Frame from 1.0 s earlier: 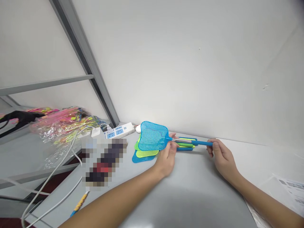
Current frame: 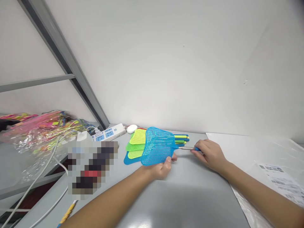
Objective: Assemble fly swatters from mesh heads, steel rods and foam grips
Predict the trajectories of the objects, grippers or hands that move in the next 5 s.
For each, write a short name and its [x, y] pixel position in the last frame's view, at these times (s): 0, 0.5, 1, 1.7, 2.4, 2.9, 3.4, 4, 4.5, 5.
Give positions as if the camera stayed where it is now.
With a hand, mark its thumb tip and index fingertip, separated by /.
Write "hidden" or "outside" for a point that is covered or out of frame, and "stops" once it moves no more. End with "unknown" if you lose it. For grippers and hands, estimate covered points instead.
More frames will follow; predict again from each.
blue mesh swatter head: [158, 146] [166, 158] [171, 152] [165, 170] [169, 158] [168, 161] [169, 158] [170, 153] [170, 168] [171, 170]
steel rod with blue foam grip: [196, 149] [205, 153] [207, 154] [203, 158] [205, 156] [206, 156] [208, 156] [214, 156] [211, 153] [209, 151]
left hand: [172, 159]/[175, 162] [181, 169]/[185, 169] [189, 183]/[185, 150] [185, 166]/[175, 145] [186, 175]/[190, 154] [186, 162]/[188, 158] [181, 153]/[185, 150] [162, 153]/[186, 161] [174, 171]/[181, 163] [174, 175]/[183, 176]
right hand: [193, 149]/[196, 151] [190, 155]/[191, 156] [192, 157]/[190, 156] [190, 165]/[185, 165] [192, 159]/[187, 158] [192, 159]/[186, 161] [190, 156]/[183, 151] [191, 156]/[191, 158] [192, 159]/[189, 160] [191, 159]/[189, 160]

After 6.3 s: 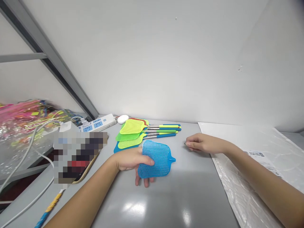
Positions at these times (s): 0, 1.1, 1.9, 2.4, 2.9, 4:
blue mesh swatter head: [155, 159] [148, 164] [102, 167] [101, 164] [101, 167] [101, 167]
steel rod with blue foam grip: [202, 146] [198, 149] [196, 149] [195, 149] [198, 151] [190, 143]
left hand: [156, 166]/[159, 173] [173, 184]/[164, 180] [114, 178]/[120, 172] [111, 177]/[119, 166] [143, 164]/[150, 152] [186, 159]/[188, 155]

